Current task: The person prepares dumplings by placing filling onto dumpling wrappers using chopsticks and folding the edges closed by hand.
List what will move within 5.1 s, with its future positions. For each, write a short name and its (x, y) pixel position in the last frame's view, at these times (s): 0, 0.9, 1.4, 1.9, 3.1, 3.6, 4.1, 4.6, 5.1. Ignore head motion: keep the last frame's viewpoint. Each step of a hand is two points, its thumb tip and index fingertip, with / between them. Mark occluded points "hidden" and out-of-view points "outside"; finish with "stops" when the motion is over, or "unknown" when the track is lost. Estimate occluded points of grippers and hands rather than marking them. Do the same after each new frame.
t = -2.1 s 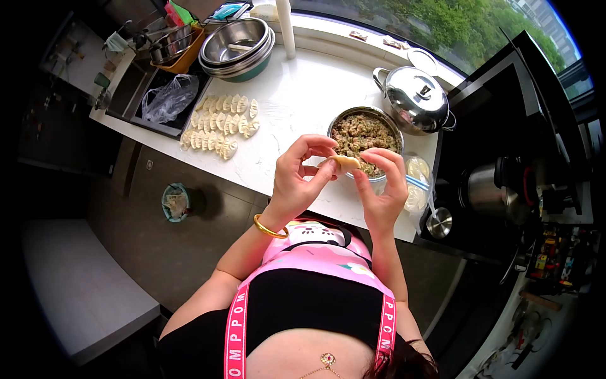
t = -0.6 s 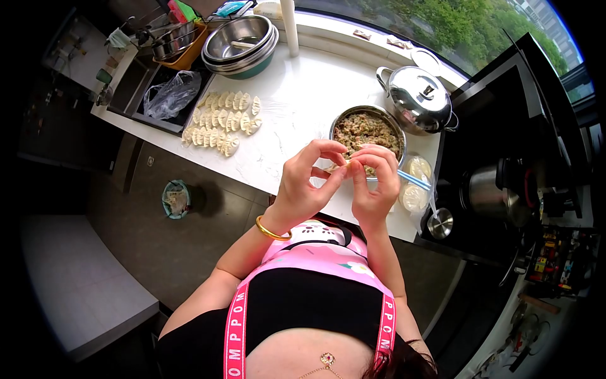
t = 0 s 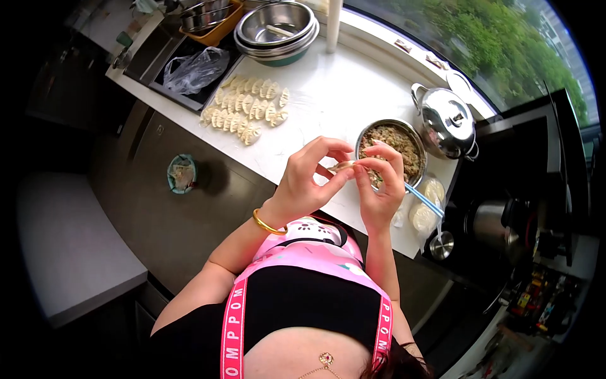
pleated dumpling: (343, 167) (266, 143) stops
round dumpling wrapper: hidden hidden hidden hidden (457, 229) (382, 196) (332, 172) hidden hidden
left hand: (350, 172)/(351, 150) (268, 146)/(264, 140) (272, 143)/(267, 133) (289, 141)/(285, 132) (345, 165)/(345, 157) (366, 164)/(395, 175) (313, 146)/(348, 150) unknown
right hand: (353, 168)/(359, 163) (293, 143)/(299, 131) (342, 170)/(346, 164) (437, 227)/(440, 224) (466, 236)/(465, 236) (386, 215)/(391, 208) (425, 187)/(421, 187) (428, 192)/(422, 194) (427, 199)/(417, 198)

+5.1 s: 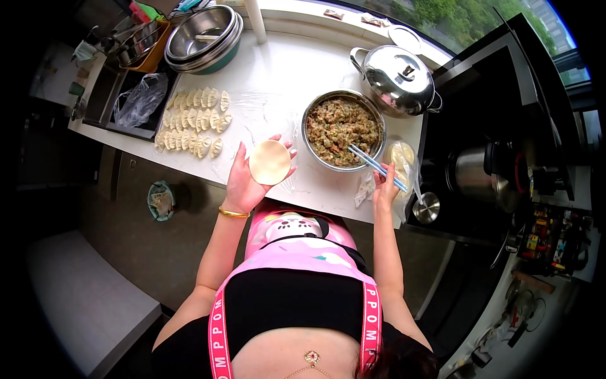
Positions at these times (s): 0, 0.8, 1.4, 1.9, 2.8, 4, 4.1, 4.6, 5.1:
round dumpling wrapper: hidden hidden (279, 158) (322, 144) (318, 147) (280, 149) (280, 149) (280, 151) (291, 148)
pair of light blue chopsticks: (377, 168) (379, 164) (391, 162) (393, 161) (387, 157) (382, 162) (379, 160) (385, 163) (401, 167)
right hand: (394, 164)/(383, 165) (394, 157)/(382, 160) (414, 162)/(399, 161) (436, 155)/(412, 161) (435, 141)/(412, 151) (392, 152)/(384, 157) (388, 150)/(381, 154) (403, 159)/(392, 161) (421, 161)/(408, 164)

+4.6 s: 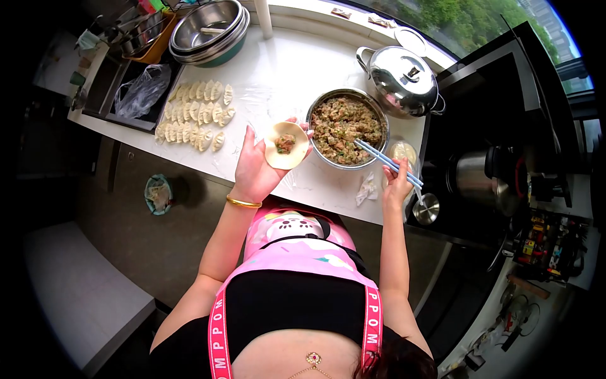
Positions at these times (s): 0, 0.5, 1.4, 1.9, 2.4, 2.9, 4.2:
round dumpling wrapper: (286, 146) (297, 143) (310, 149) (310, 150) (309, 153) (308, 152) hidden
pair of light blue chopsticks: (388, 162) (404, 167) (368, 170) (367, 170) (377, 170) (393, 176) (387, 166)
left hand: (251, 125)/(294, 119) (264, 120)/(308, 118) (273, 121)/(324, 120) (270, 122)/(325, 121) stops
right hand: (406, 159)/(395, 161) (424, 161)/(411, 164) (408, 179)/(399, 174) (418, 167)/(403, 170) (436, 173)/(414, 172) (453, 171)/(430, 176) (447, 171)/(424, 169)

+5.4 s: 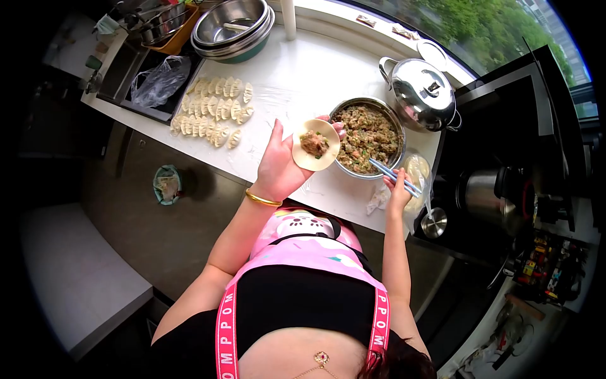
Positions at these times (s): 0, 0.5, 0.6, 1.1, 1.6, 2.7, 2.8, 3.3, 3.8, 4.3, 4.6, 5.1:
round dumpling wrapper: (315, 145) (321, 146) (321, 147) (323, 146) (326, 145) (341, 155) (339, 157) (342, 160) (342, 159) (336, 152) (340, 152) (347, 152)
pair of light blue chopsticks: (395, 177) (397, 177) (397, 177) (398, 170) (420, 185) (401, 161) (397, 158) (414, 172) (405, 169) (425, 182) (397, 179) (395, 180)
right hand: (401, 169)/(396, 170) (371, 186)/(367, 185) (369, 184)/(365, 184) (408, 163)/(401, 164) (473, 199)/(450, 196) (460, 173)/(439, 171) (450, 167)/(431, 166) (464, 183)/(446, 181) (456, 181)/(436, 178) (450, 185)/(438, 183) (398, 178)/(396, 174) (350, 189)/(352, 185)

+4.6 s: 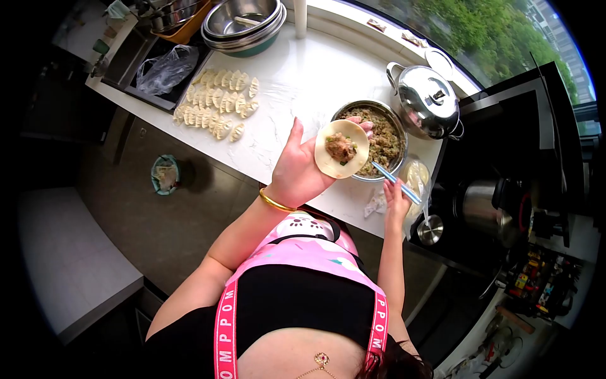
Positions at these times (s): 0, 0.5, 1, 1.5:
right hand: (398, 182)/(396, 179) (353, 189)/(355, 185) (350, 181)/(352, 178) (367, 160)/(376, 161)

